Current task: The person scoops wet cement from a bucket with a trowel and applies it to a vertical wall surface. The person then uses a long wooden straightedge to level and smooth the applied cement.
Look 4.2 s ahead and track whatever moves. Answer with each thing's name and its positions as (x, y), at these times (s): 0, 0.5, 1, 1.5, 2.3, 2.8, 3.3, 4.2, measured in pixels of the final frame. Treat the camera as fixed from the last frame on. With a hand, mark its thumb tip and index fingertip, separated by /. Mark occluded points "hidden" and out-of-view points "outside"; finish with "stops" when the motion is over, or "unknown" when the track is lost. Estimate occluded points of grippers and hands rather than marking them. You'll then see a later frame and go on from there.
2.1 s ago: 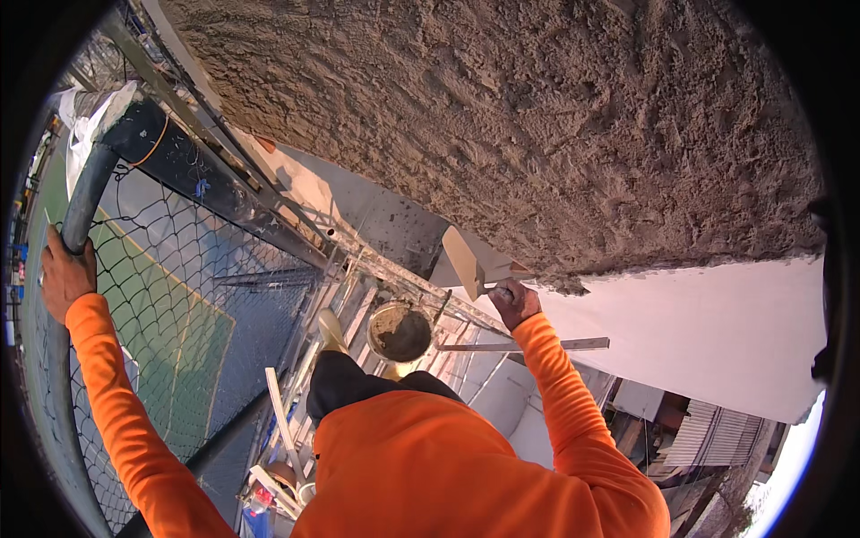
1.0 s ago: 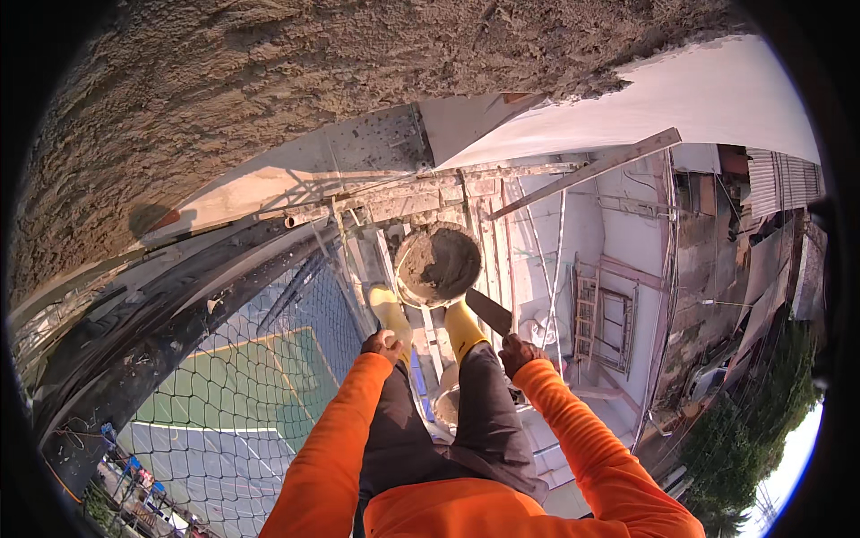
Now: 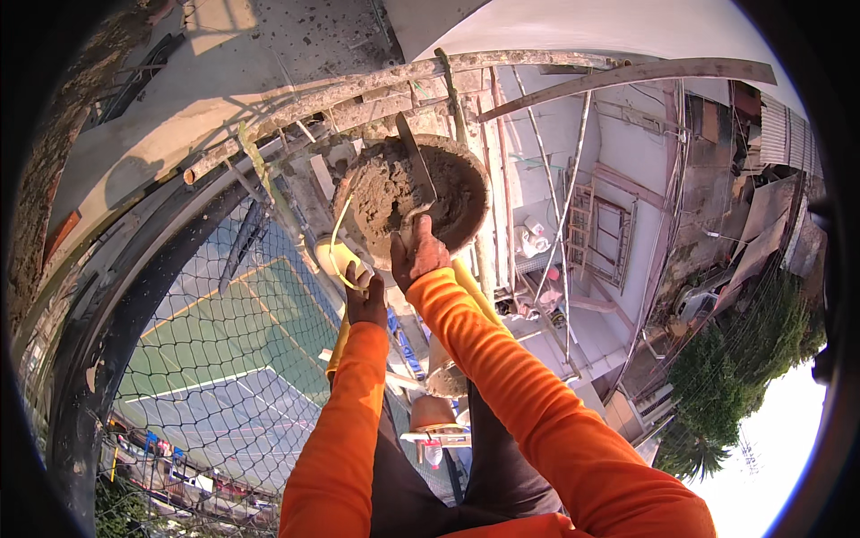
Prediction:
metal trowel with wooden handle: (418, 175) (441, 224) (389, 188) (411, 260) outside hidden hidden outside
white cement bucket with yellow handle: (411, 199) (411, 201) (390, 188) (406, 310) hidden outside outside hidden
left hand: (376, 276)/(352, 264) (417, 259)/(422, 259) (371, 246)/(359, 228) (378, 353)/(368, 334) outside outside outside outside
right hand: (402, 245)/(420, 230) (452, 287)/(463, 264) (407, 224)/(415, 224) (429, 299)/(442, 299) outside unknown

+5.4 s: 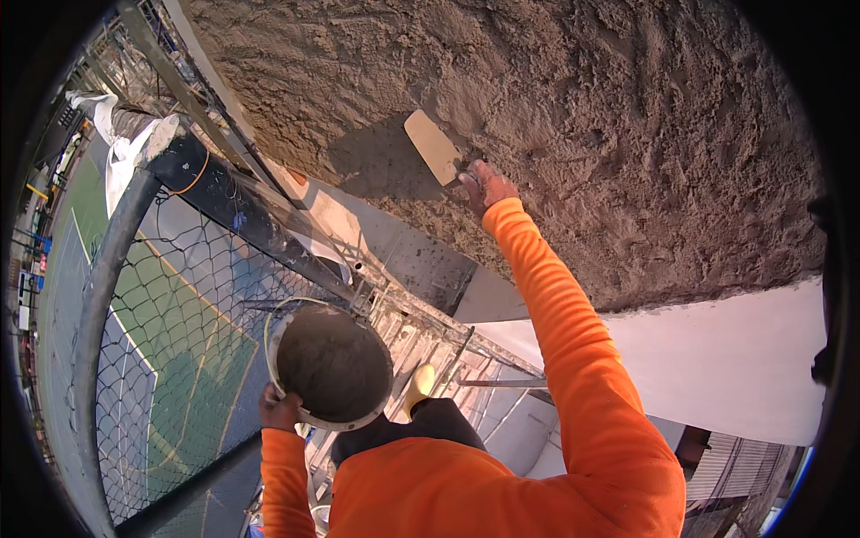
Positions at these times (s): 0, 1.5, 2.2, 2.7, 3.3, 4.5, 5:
metal trowel with wooden handle: (437, 152) (472, 302) (444, 367) (473, 429) (536, 348) (374, 352) (606, 462)
white cement bucket with yellow handle: (331, 366) (355, 362) (430, 362) (379, 358) (395, 346) (388, 331) (375, 327)
left hand: (294, 397)/(290, 388) (324, 382)/(319, 374) (386, 368)/(388, 358) (347, 367)/(348, 354) (348, 357)/(349, 341) (350, 317)/(351, 305) (335, 315)/(339, 300)
right hand: (462, 176)/(471, 168) (504, 335)/(513, 321) (466, 395)/(475, 383) (516, 441)/(525, 435) (544, 382)/(548, 381) (370, 383)/(372, 386) (536, 438)/(555, 427)

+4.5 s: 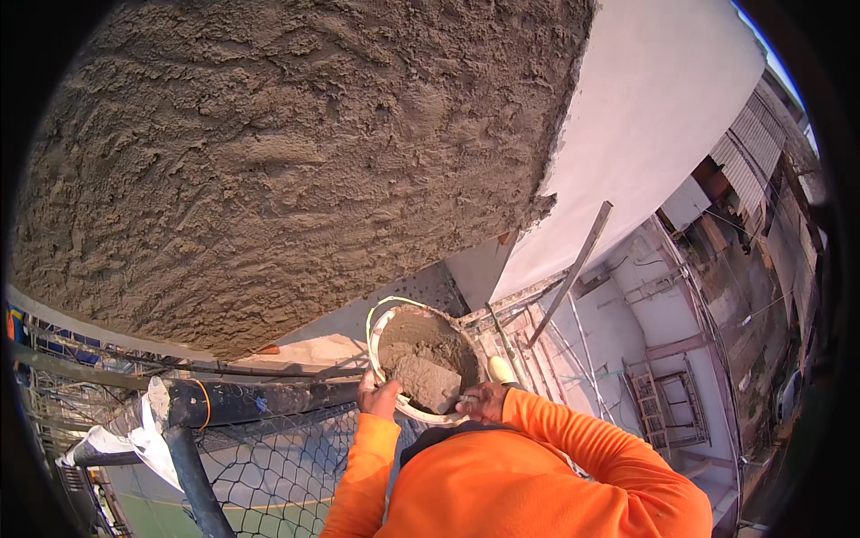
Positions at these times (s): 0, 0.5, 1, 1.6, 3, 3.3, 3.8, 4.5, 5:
metal trowel with wooden handle: (434, 386) (633, 255) (335, 318) (457, 381) (461, 351) (450, 365) (484, 353) (750, 218) (471, 339)
white cement bucket with yellow handle: (425, 363) (415, 371) (401, 375) (447, 371) (425, 365) (456, 357) (471, 342) (422, 347) (437, 351)
left hand: (393, 383)/(385, 376) (383, 393)/(376, 382) (371, 404)/(362, 389) (411, 393)/(410, 383) (393, 383)/(388, 374) (425, 377)/(419, 374) (436, 359)/(430, 355) (391, 365)/(388, 351) (401, 366)/(392, 364)
right hand: (455, 406)/(460, 408) (572, 301)/(576, 281) (367, 374)/(368, 346) (461, 401)/(460, 402) (485, 394)/(486, 380) (443, 389)/(447, 392) (494, 387)/(496, 390) (681, 160)/(696, 164) (501, 386)/(502, 373)

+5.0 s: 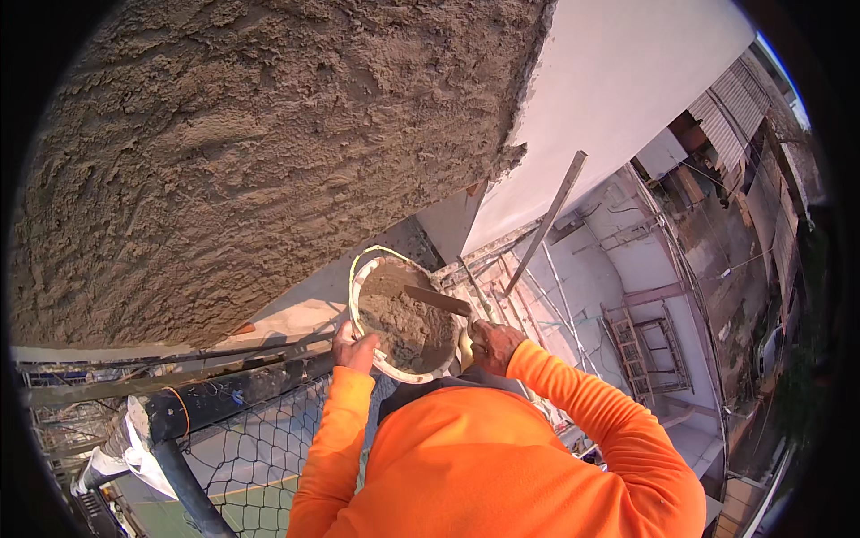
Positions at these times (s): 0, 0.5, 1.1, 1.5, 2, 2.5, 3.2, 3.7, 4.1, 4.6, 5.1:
metal trowel with wooden handle: (442, 303) (447, 315) (706, 172) (323, 233) (431, 338) (432, 324) (298, 307) (466, 238) (536, 60) (465, 50) (297, 165)
white cement bucket with yellow handle: (407, 319) (444, 304) (401, 327) (386, 345) (411, 348) (398, 328) (367, 357) (379, 346) (369, 360) (358, 370) (354, 361)
left hand: (372, 338)/(363, 337) (402, 326)/(397, 317) (373, 348)/(366, 338) (354, 368)/(347, 355) (382, 367)/(379, 360) (369, 355)/(361, 338) (341, 378)/(332, 364) (348, 371)/(341, 366) (342, 390)/(330, 377) (337, 405)/(325, 387) (328, 389)/(318, 375)
right hand: (477, 350)/(478, 336) (465, 350)/(466, 353) (593, 154)/(607, 143) (370, 284)/(376, 255) (437, 366)/(447, 361) (450, 358)/(445, 366) (342, 346)/(343, 317) (459, 297)/(472, 284) (487, 79)/(500, 85) (415, 82)/(432, 83) (278, 222)/(280, 213)

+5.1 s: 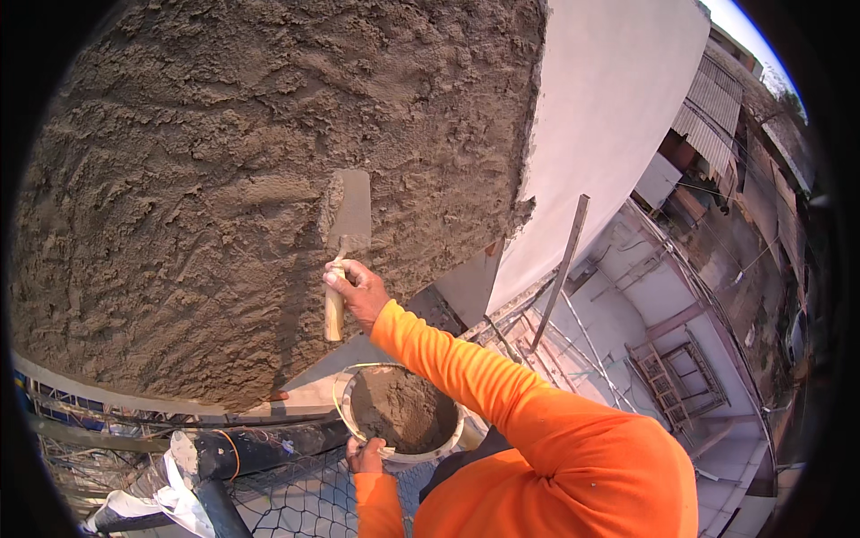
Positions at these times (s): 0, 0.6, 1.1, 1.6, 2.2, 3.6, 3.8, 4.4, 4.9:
metal trowel with wooden handle: (347, 226) (432, 366) (487, 376) (501, 345) (521, 344) (476, 379) (459, 397) (482, 370) (471, 405)
white cement bucket with yellow handle: (402, 412) (417, 398) (470, 376) (477, 347) (446, 392) (461, 408) (450, 424) (456, 417) (462, 405)
left hand: (378, 439)/(367, 427) (401, 422)/(395, 421) (451, 401)/(444, 396) (458, 381)/(450, 377) (441, 422)/(431, 417) (449, 444)/(438, 439) (444, 461)/(434, 459) (451, 453)/(444, 455) (455, 436)/(449, 437)
right hand: (332, 276)/(332, 270) (461, 388)/(459, 378) (501, 378)/(506, 371) (532, 338)/(528, 329) (549, 289)/(531, 289) (505, 364)/(497, 348) (494, 365)/(479, 354) (524, 359)/(514, 351) (509, 391)/(498, 377)

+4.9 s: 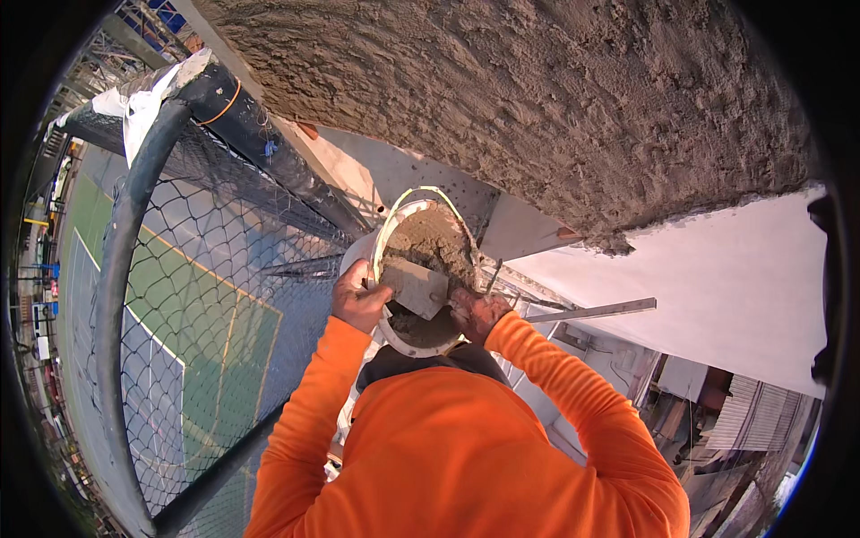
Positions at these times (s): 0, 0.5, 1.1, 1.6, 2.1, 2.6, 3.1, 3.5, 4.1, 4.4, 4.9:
metal trowel with wooden handle: (421, 289) (414, 280) (484, 66) (543, 28) (652, 37) (701, 61) outside outside outside (485, 26) (569, 42)
white cement bucket with yellow handle: (419, 276) (368, 296) (315, 363) (318, 380) (314, 348) (321, 351) (334, 365) (335, 374) (327, 366) stops
left hand: (384, 288)/(379, 283) (331, 325)/(321, 322) (298, 393)/(290, 387) (299, 407)/(291, 408) (296, 378)/(290, 377) (300, 380)/(295, 378) (314, 396)/(307, 395) (315, 397)/(306, 395) (308, 392)/(302, 391) (308, 390)/(300, 391) (299, 389)/(296, 385)
right hand: (455, 317)/(461, 298) (474, 277)/(465, 257) (529, 80)/(532, 65) (590, 54)/(596, 49) (698, 78)/(706, 72) (693, 109)/(686, 107) outside (571, 23)/(584, 16) (578, 29)/(580, 16) (531, 54)/(535, 46) (604, 78)/(605, 73)

